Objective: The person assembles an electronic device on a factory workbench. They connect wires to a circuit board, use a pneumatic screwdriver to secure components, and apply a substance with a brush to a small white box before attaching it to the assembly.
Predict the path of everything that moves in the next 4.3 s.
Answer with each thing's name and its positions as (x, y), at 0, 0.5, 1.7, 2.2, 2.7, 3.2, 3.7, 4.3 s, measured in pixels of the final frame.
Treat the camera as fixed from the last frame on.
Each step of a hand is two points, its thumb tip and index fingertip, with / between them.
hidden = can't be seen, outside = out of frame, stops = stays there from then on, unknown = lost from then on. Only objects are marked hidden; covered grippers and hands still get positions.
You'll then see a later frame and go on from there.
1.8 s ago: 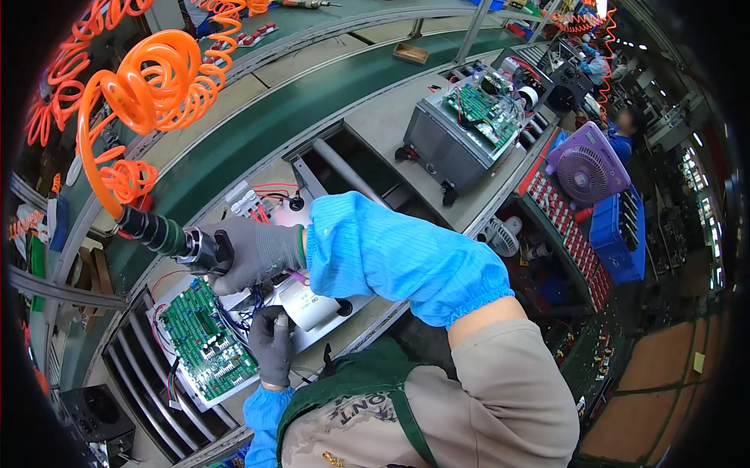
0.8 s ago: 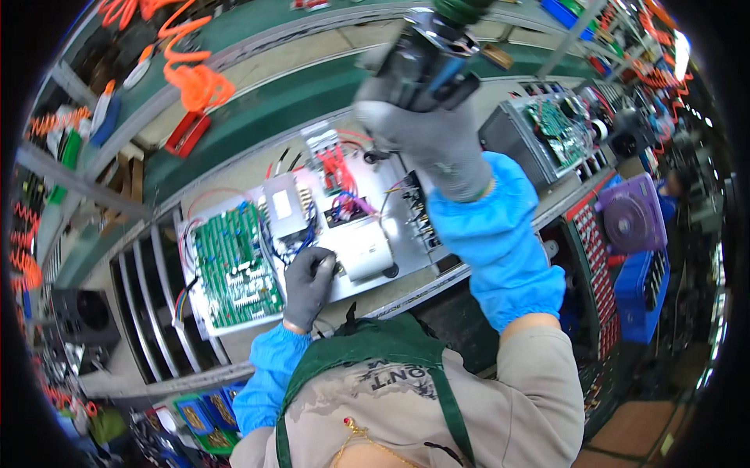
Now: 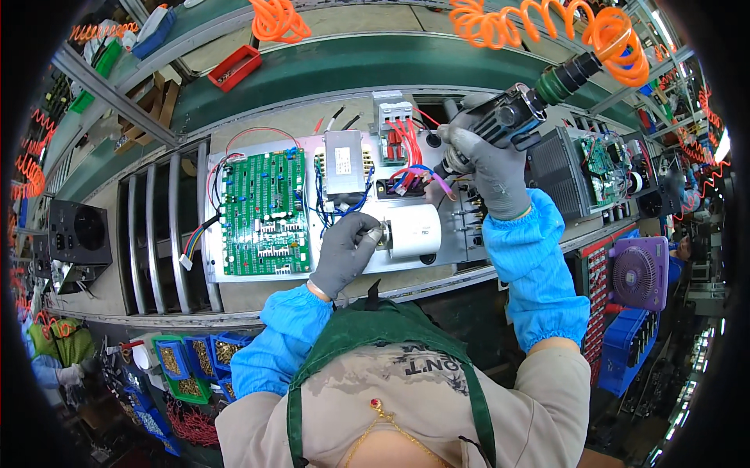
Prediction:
pneumatic screwdriver with orange coiled hose: (502, 122) (500, 130) (482, 131) (536, 126) (552, 119) (550, 121) (552, 123) (541, 123)
left hand: (377, 233)/(376, 229) (378, 234)/(377, 228) (382, 233)/(381, 227) (427, 231)/(428, 217) (209, 345)/(204, 345) (211, 343)/(209, 349) (204, 351)/(207, 354) (198, 351)/(203, 359)
right hand: (452, 135)/(460, 110) (451, 141)/(462, 108) (441, 156)/(445, 129) (508, 125)/(508, 92) (515, 119)/(508, 91) (522, 123)/(515, 95) (529, 133)/(518, 102) (520, 132)/(512, 97)

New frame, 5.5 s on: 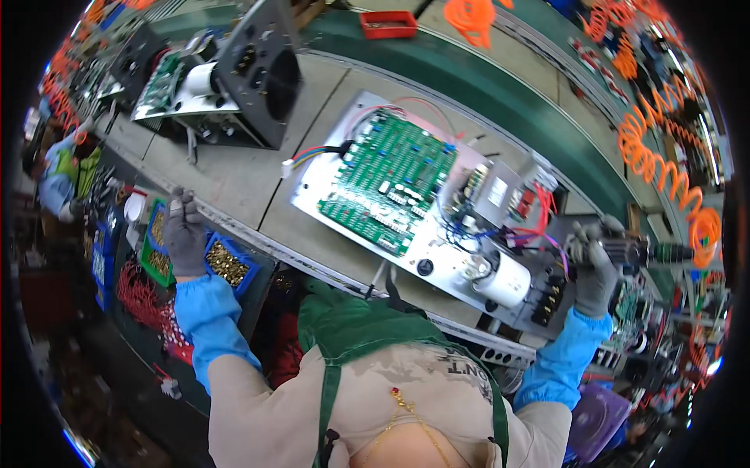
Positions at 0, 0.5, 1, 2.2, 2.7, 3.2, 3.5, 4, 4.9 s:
pneumatic screwdriver with orange coiled hose: (619, 252) (610, 242) (633, 262) (653, 289) (655, 325) (648, 360) (642, 367) (632, 336) (619, 315)
white circuit breaker with red wires: (540, 177) (540, 177) (540, 177) (540, 177) (529, 175) (584, 189) (575, 206) (553, 217) (552, 221)
small brass screw: hidden hidden hidden hidden (599, 246) (606, 272) (614, 276) (605, 265) (589, 252)
left hand: (175, 203)/(182, 190) (454, 260)/(465, 247) (489, 244)/(490, 226) (588, 204)/(577, 188) (547, 174)/(528, 150) (561, 206)/(587, 160) (558, 223)/(573, 187) (539, 243)/(554, 208) (536, 241)/(558, 211)
right hand: (596, 248)/(606, 217) (582, 244)/(592, 205) (625, 255)/(629, 219) (671, 293)/(680, 267) (669, 336)/(678, 317) (660, 380)/(670, 364) (653, 387)/(661, 376) (646, 345)/(652, 330) (633, 317)/(634, 308)

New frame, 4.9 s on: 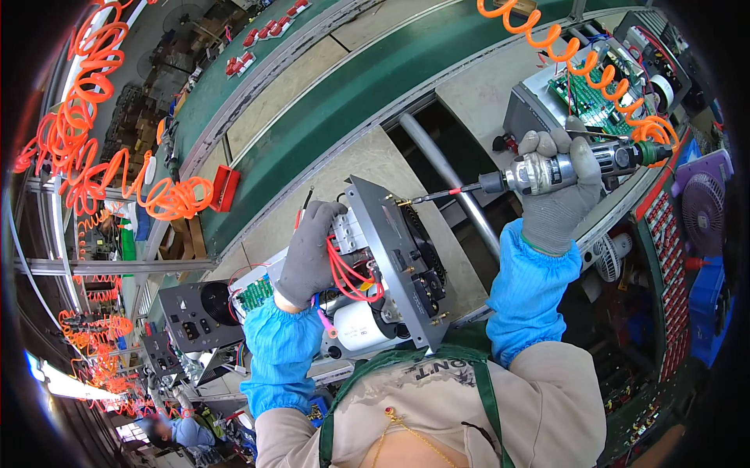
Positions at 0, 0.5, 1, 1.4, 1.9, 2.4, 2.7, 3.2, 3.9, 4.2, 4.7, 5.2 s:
pneumatic screwdriver with orange coiled hose: (560, 171) (552, 166) (534, 161) (538, 164) (529, 146) (507, 135) (497, 131) (479, 125) (495, 137) (492, 134) (493, 137) (540, 122)
white circuit breaker with red wires: (348, 232) (350, 230) (360, 228) (359, 228) (362, 226) (363, 228) (361, 225) (363, 228) (363, 227) (366, 231) (365, 232) (347, 233)
small brass screw: (403, 202) (398, 196) (374, 169) (387, 165) (400, 186) (392, 191) (391, 191) (388, 193) (389, 192) (387, 193) (390, 192) hidden
left hand: (364, 256)/(347, 212) (368, 251)/(352, 211) (380, 253)/(357, 202) (384, 252)/(360, 203) (382, 255)/(354, 197) (380, 257)/(355, 197) (384, 257)/(357, 194) (389, 255)/(364, 196) (387, 252)/(365, 196) (389, 254)/(368, 200) (391, 253)/(369, 198) (327, 261)/(318, 224)
right hand: (582, 146)/(572, 127) (576, 143)/(567, 127) (563, 140)/(556, 133) (568, 144)/(566, 132) (549, 120)/(541, 114) (519, 108)/(513, 101) (509, 102)/(501, 97) (488, 96)/(482, 93) (511, 118)/(499, 97) (508, 110)/(496, 94) (509, 114)/(494, 96) (559, 89)/(549, 86)

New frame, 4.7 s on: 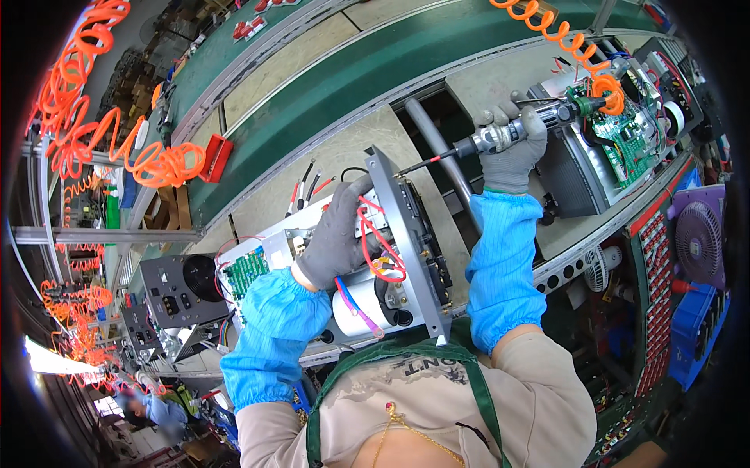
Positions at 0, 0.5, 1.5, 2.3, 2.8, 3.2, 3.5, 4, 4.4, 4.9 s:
pneumatic screwdriver with orange coiled hose: (510, 132) (558, 125) (568, 213) (583, 209) (552, 182) (543, 186) (524, 174) (526, 180) stops
white circuit breaker with red wires: (371, 214) (352, 212) (352, 212) (352, 212) (356, 198) (356, 205) stops
small brass screw: hidden hidden (352, 282) (394, 252) (422, 212) (419, 222) (408, 221) stops
left hand: (392, 239)/(375, 178) (324, 241)/(317, 201) (332, 282)/(359, 268) (374, 257)/(377, 227) (368, 229)/(352, 169) (375, 231)/(358, 179) (378, 230)/(356, 181) (383, 226)/(354, 182) (380, 225)/(351, 186) (381, 224)/(357, 185)
right hand: (529, 112)/(516, 92) (582, 97)/(572, 92) (641, 201)/(624, 136) (640, 197)/(624, 147) (577, 162)/(568, 145) (567, 163)/(561, 145) (545, 151)/(536, 140) (547, 157)/(538, 140) (552, 166)/(542, 148) (557, 165)/(543, 145)

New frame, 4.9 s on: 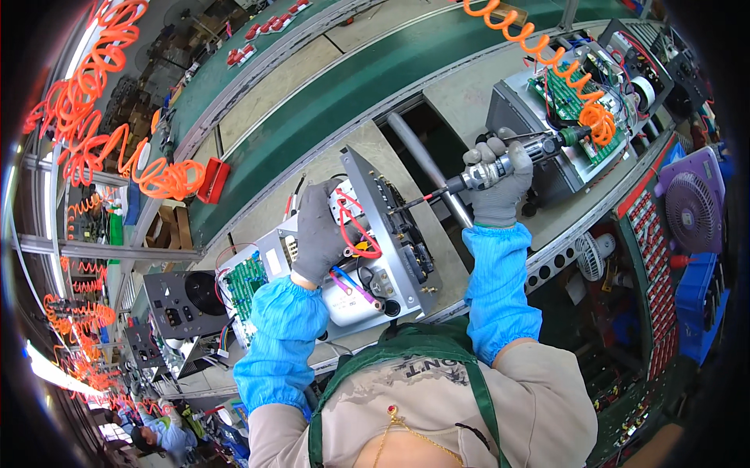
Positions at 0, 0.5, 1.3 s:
pneumatic screwdriver with orange coiled hose: (497, 168) (564, 218) hidden
white circuit breaker with red wires: (345, 204) (348, 198) (330, 220)
left hand: (365, 220)/(341, 186) (370, 220)/(344, 179) (238, 322)/(228, 306)
right hand: (520, 148)/(506, 132) (567, 216)/(550, 196) (503, 295)/(506, 279)

